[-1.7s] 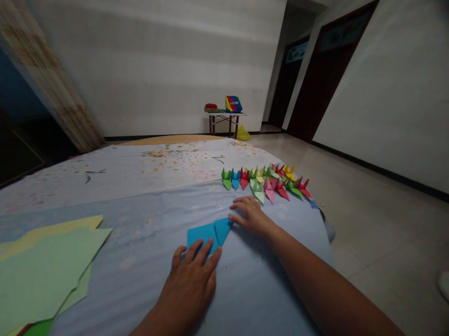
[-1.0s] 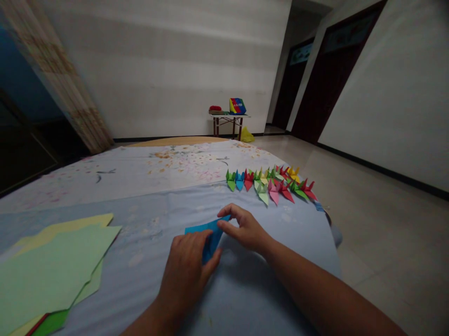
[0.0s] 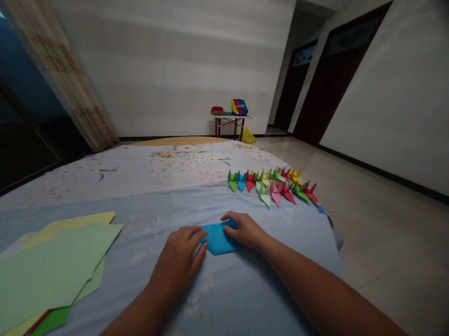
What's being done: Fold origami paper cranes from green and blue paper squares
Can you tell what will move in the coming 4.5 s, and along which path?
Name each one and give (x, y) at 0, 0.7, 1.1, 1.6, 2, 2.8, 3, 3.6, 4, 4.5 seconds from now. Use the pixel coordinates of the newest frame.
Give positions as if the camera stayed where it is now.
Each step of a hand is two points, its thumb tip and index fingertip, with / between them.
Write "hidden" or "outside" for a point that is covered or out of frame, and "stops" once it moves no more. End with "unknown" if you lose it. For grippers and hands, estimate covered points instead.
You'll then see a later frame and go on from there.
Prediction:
left hand: (204, 246)/(208, 238) (209, 255)/(216, 245) (210, 258)/(217, 248) (210, 262)/(219, 251) (210, 265)/(218, 252) (214, 265)/(222, 245) (216, 266)/(222, 246) (216, 258)/(221, 245) (208, 259)/(222, 245) (204, 261)/(224, 250)
right hand: (226, 229)/(221, 221) (248, 250)/(232, 242) (243, 253)/(234, 247) (240, 247)/(235, 246) (222, 229)/(221, 230) (216, 230)/(216, 223) (222, 228)/(223, 225) stops

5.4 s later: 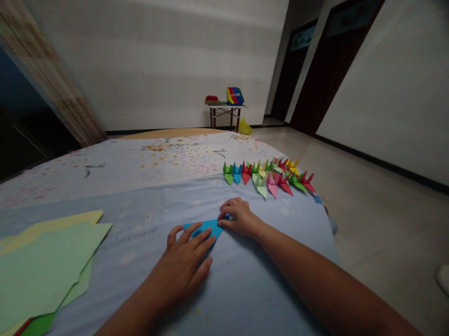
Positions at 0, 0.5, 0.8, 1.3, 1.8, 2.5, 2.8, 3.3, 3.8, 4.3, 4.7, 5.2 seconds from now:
blue origami paper: (208, 229) (208, 228) (208, 228) (209, 228) (208, 229) (210, 228) (210, 228) (209, 227) (207, 230) (204, 229) (200, 219) (192, 215)
left hand: (208, 260)/(217, 241) (209, 261)/(218, 245) (205, 261)/(217, 245) (207, 263)/(217, 245) (209, 260)/(217, 240) (210, 259)/(217, 242) (209, 258)/(217, 242) (209, 260)/(218, 243) (206, 266)/(218, 242) (207, 258)/(216, 237) (198, 240)/(200, 243) (190, 227)/(179, 214)
right hand: (219, 225)/(220, 220) (220, 223)/(223, 216) (227, 217)/(229, 211) (222, 219)/(226, 205) (221, 229)/(218, 224) (227, 237)/(222, 224) (238, 226)/(232, 219) (228, 222)/(225, 207) (231, 228)/(228, 223) (213, 229)/(211, 218) (210, 227)/(211, 220) (195, 231)/(197, 225)

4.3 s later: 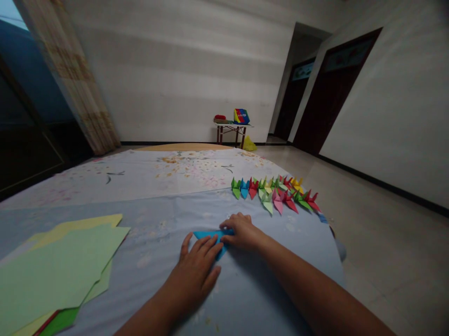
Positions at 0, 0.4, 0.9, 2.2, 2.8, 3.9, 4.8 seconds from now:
blue origami paper: (215, 239) (212, 228) (206, 223) (205, 228) (207, 231) (218, 238) (215, 241)
left hand: (218, 268)/(225, 248) (211, 248)/(211, 251) (204, 234)/(193, 222) (207, 234)/(198, 221) (206, 234)/(199, 219) (209, 244)/(212, 222) (203, 223)/(203, 226)
right hand: (222, 240)/(220, 229) (220, 237)/(222, 231) (208, 239)/(210, 233) (210, 239)/(212, 238) (213, 236)/(215, 238) (224, 228)/(215, 224) (221, 229)/(214, 226)

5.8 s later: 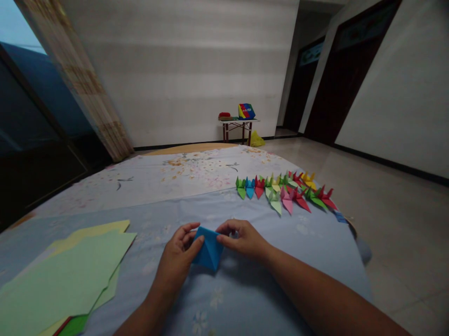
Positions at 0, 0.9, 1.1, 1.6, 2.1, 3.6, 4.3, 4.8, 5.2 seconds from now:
blue origami paper: (209, 248) (221, 253) (224, 255) (226, 254) stops
left hand: (206, 234)/(199, 226) (210, 248)/(213, 236) (216, 258)/(225, 247) (218, 260)/(224, 249) (217, 261)/(223, 249) (223, 263)/(224, 249) stops
right hand: (219, 239)/(216, 235) (227, 237)/(226, 241) (228, 239)/(229, 242) (226, 233)/(227, 225) (224, 211)/(227, 199) (233, 239)/(234, 239) (239, 234)/(226, 233) (235, 242)/(229, 243) (242, 237)/(234, 239)

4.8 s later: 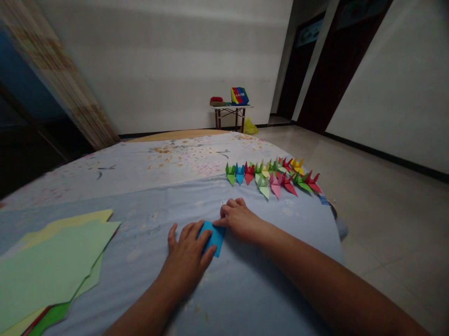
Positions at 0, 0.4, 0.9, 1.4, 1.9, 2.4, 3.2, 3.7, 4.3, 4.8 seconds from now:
blue origami paper: (214, 238) (215, 237) (210, 239) (206, 241) (206, 242) (206, 232) stops
left hand: (212, 247)/(212, 236) (213, 247)/(213, 236) (212, 254)/(212, 237) (212, 272)/(207, 250) (205, 268)/(203, 248) (214, 277)/(217, 249) (214, 275)/(217, 249) (214, 273)/(217, 248) (207, 265)/(214, 246) (193, 246)/(197, 230)
right hand: (222, 227)/(217, 228) (228, 222)/(221, 224) (217, 230)/(208, 223) (212, 234)/(203, 224) (212, 235)/(203, 225) (209, 238)/(203, 221) (213, 226)/(209, 207) (229, 246)/(223, 223) (220, 248)/(210, 230) (220, 247)/(211, 226)

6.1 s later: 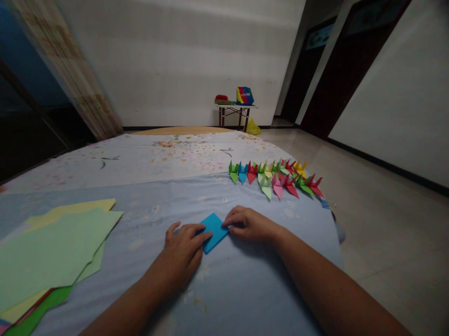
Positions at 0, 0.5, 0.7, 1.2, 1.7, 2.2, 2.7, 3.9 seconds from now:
left hand: (197, 247)/(212, 236) (198, 248)/(213, 236) (200, 252)/(216, 241) (204, 251)/(216, 238) (200, 252)/(218, 243) (199, 254)/(218, 244) (206, 247)/(218, 245) (214, 252)/(217, 245)
right hand: (232, 232)/(221, 228) (227, 231)/(221, 230) (225, 234)/(222, 231) (219, 231)/(223, 228) stops

